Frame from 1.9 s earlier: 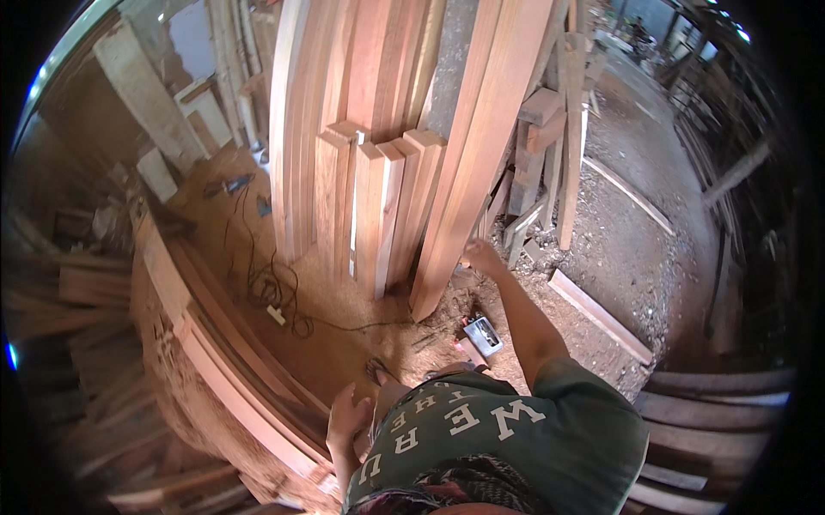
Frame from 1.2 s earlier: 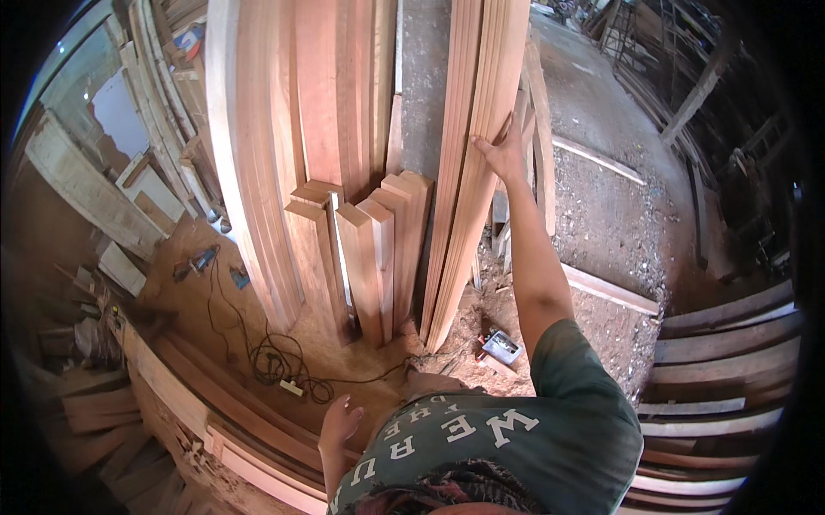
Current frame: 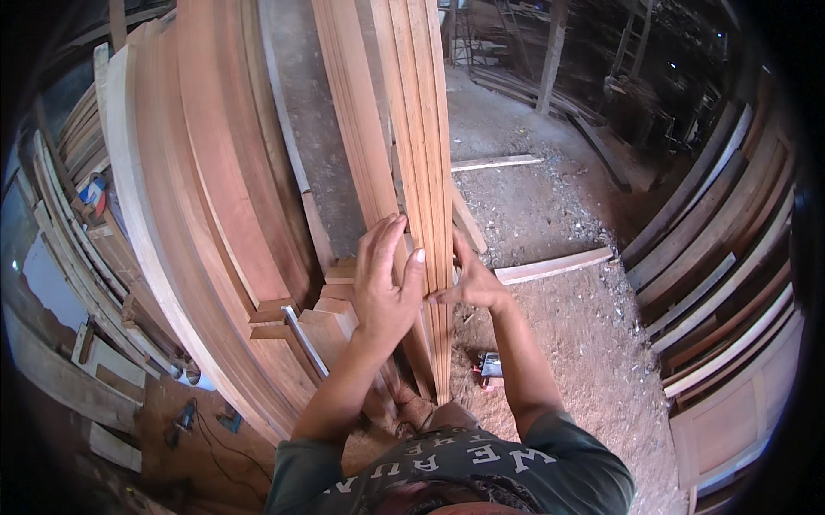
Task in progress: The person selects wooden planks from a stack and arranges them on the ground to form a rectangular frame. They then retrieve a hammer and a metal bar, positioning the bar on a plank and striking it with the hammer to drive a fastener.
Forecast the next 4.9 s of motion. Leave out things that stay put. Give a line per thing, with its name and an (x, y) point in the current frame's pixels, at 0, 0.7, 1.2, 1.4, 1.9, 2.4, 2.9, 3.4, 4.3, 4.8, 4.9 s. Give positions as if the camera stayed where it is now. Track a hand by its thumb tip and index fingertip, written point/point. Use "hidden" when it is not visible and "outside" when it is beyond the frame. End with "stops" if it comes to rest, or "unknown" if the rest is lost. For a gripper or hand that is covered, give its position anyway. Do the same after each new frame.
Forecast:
bundle of light wooden planks: (423, 167) (357, 176) (369, 166) (395, 163) (490, 175) (512, 168) (543, 173) (532, 168) (480, 157) (464, 142) (461, 140)
bundle of reddish wooden planks: (367, 161) (367, 161) (367, 161) (367, 161) (367, 161) (367, 161) (367, 161) (358, 179) (375, 160) (381, 134) (384, 132)
left hand: (413, 251)/(399, 220) (380, 258)/(372, 256) (427, 258)/(357, 209) (456, 250)/(405, 200) (513, 234)/(466, 166) (526, 208)/(486, 155) (366, 168)/(335, 171) (383, 191)/(370, 181) (391, 212)/(382, 184) (375, 202)/(389, 187) (379, 205)/(396, 190)
right hand: (431, 303)/(443, 221) (407, 327)/(421, 243) (423, 328)/(426, 240) (440, 318)/(440, 231) (489, 295)/(489, 222) (482, 260)/(521, 236) (507, 259)/(537, 242) (501, 254)/(532, 242) (453, 262)/(486, 245) (444, 268)/(477, 251) (443, 270)/(475, 255)

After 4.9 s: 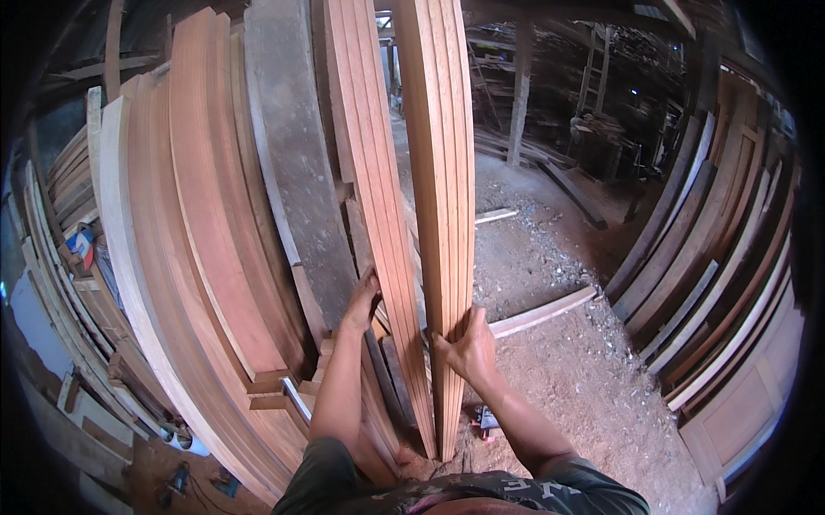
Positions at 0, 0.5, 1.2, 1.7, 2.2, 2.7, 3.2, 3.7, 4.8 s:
bundle of light wooden planks: (445, 212) (421, 193) (387, 188) (382, 194) (388, 205) (393, 206) (403, 230) (419, 248) (421, 286)
bundle of reddish wooden planks: (382, 219) (379, 189) (348, 193) (345, 202) (356, 208) (358, 209) (383, 241) (353, 264) (369, 255)
left hand: (372, 281)/(385, 263) (377, 284)/(387, 264) (368, 287)/(379, 285) (367, 292)/(373, 286) (374, 279)/(383, 276) (375, 283)/(389, 278) (386, 290)/(365, 277) (351, 262)/(338, 252) (324, 260)/(317, 256)
right hand: (438, 337)/(467, 320) (424, 341)/(457, 319) (420, 343)/(437, 297) (417, 351)/(427, 279) (412, 345)/(436, 279) (414, 347)/(440, 279) (420, 348)/(438, 279) (420, 331)/(437, 267) (416, 330)/(436, 268)

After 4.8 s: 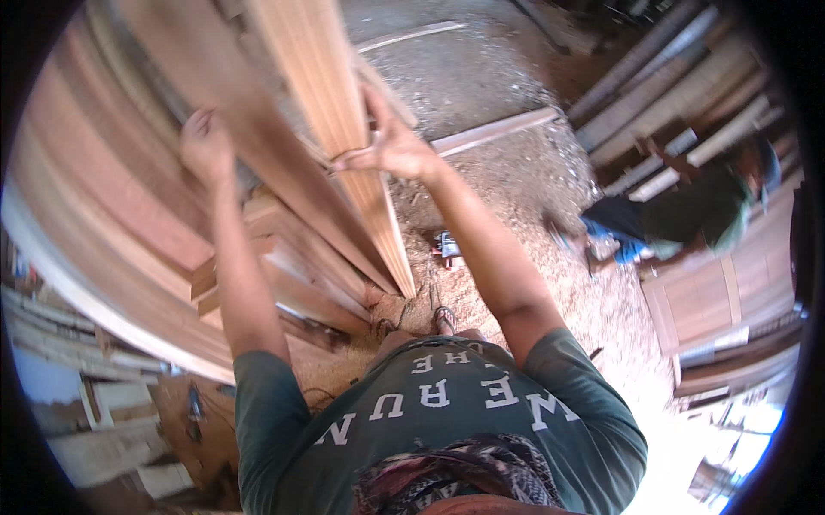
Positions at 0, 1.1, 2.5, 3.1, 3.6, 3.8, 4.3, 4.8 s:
bundle of light wooden planks: (335, 109) (317, 96) (387, 35) (534, 140) (648, 236) (672, 242) (677, 235) (654, 174)
left hand: (213, 112)/(207, 110) (305, 64)/(275, 41) (419, 39)/outside (417, 248)/(425, 212) (484, 275)/(493, 252) (524, 274)/(532, 251) (626, 227)/(608, 223) (633, 157)/(615, 156)
right hand: (335, 173)/(356, 81) (342, 180)/(340, 88) (413, 187)/(446, 128) (492, 217)/(538, 179) (606, 272)/(614, 263) (652, 268)/(656, 260) (724, 255)/(726, 256) (707, 203)/(704, 202)

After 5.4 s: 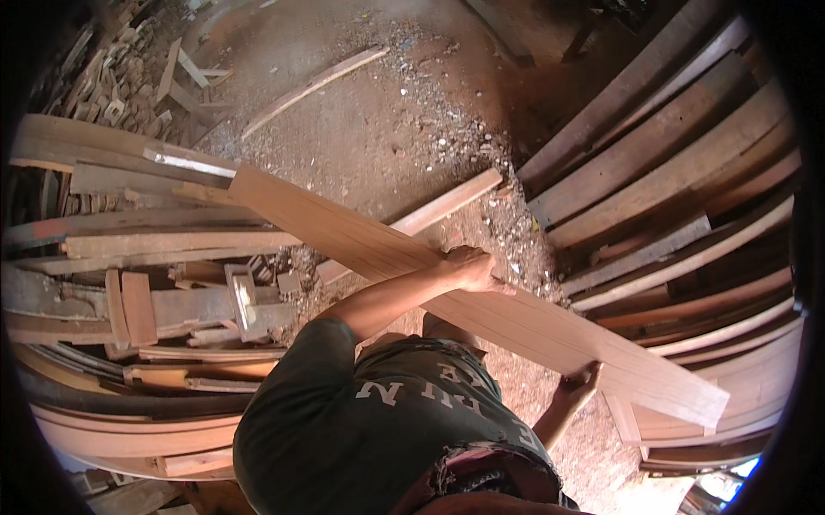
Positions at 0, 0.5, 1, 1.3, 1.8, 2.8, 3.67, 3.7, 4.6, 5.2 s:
bundle of light wooden planks: (470, 303) (444, 183) (405, 131) (396, 122) (381, 120) (410, 126) stops
left hand: (512, 298)/(481, 279) (481, 173)/(456, 174) (432, 134)/(420, 134) (412, 123)/(400, 125) (379, 98)/(380, 96) (369, 108)/(369, 111) (349, 118)/(354, 118) (351, 119)/(357, 118) (396, 186)/(393, 181) (446, 284)/(447, 278)
right hand: (600, 367)/(593, 356) (542, 253)/(534, 250) (475, 183)/(468, 184) (438, 161)/(434, 167) (416, 144)/(410, 153) (421, 185)/(420, 192) (297, 243)/(297, 246) (287, 248)/(286, 250) (328, 301)/(327, 303) (329, 328)/(326, 326)

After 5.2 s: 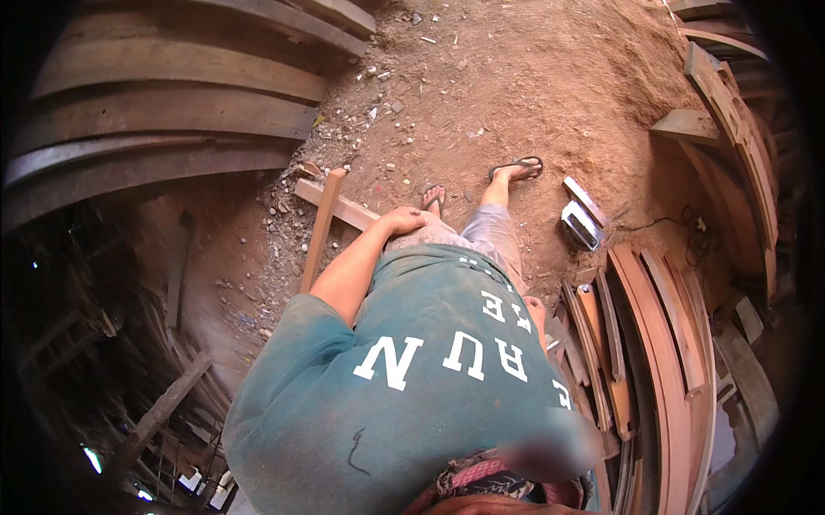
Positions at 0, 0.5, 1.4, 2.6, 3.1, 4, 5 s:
bundle of reddish wooden planks: (660, 373) (660, 373) (660, 373) (657, 425) (701, 424) (713, 448) (607, 507)
left hand: (427, 218)/(421, 212) (526, 122)/(517, 119) unknown
right hand: (523, 296)/(523, 297) (623, 231)/(623, 230) (669, 223)/(666, 224) (672, 476)/(649, 499) (722, 465)/(692, 488) unknown

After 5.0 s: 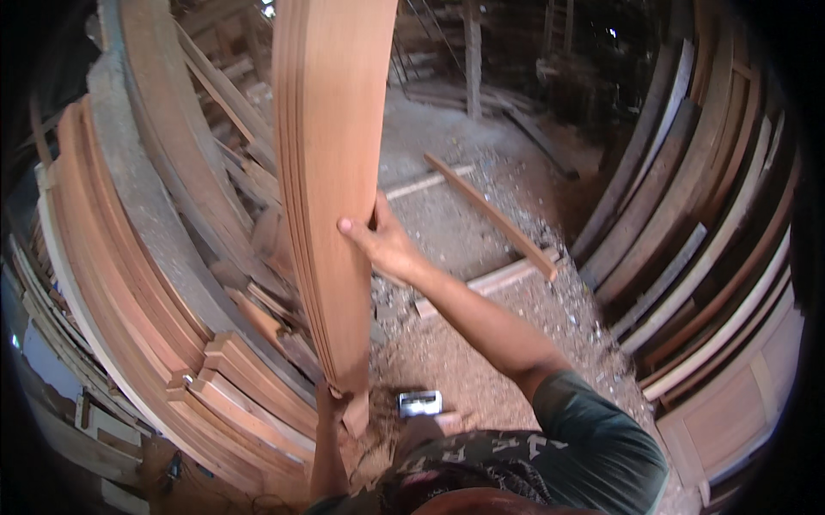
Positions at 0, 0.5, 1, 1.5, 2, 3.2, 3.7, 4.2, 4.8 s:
bundle of reddish wooden planks: (329, 180) (356, 209) (389, 182) (423, 177) (418, 187) (426, 223) (417, 235) (421, 242) (414, 232)
left hand: (353, 392)/(339, 375) (335, 390)/(349, 393) (343, 367)/(353, 371) (363, 346)/(371, 350) (393, 327)/(401, 330) (432, 263)/(435, 269) (420, 261)/(422, 258) (430, 239)/(427, 247) (485, 216)/(490, 225)
right hand: (339, 221)/(355, 198) (378, 186)/(378, 170) (408, 155)/(408, 157) (437, 158)/(430, 168) (434, 160)/(428, 176) (405, 179)/(402, 185) (392, 194)/(396, 197) (410, 223)/(402, 226) (407, 205)/(398, 211)

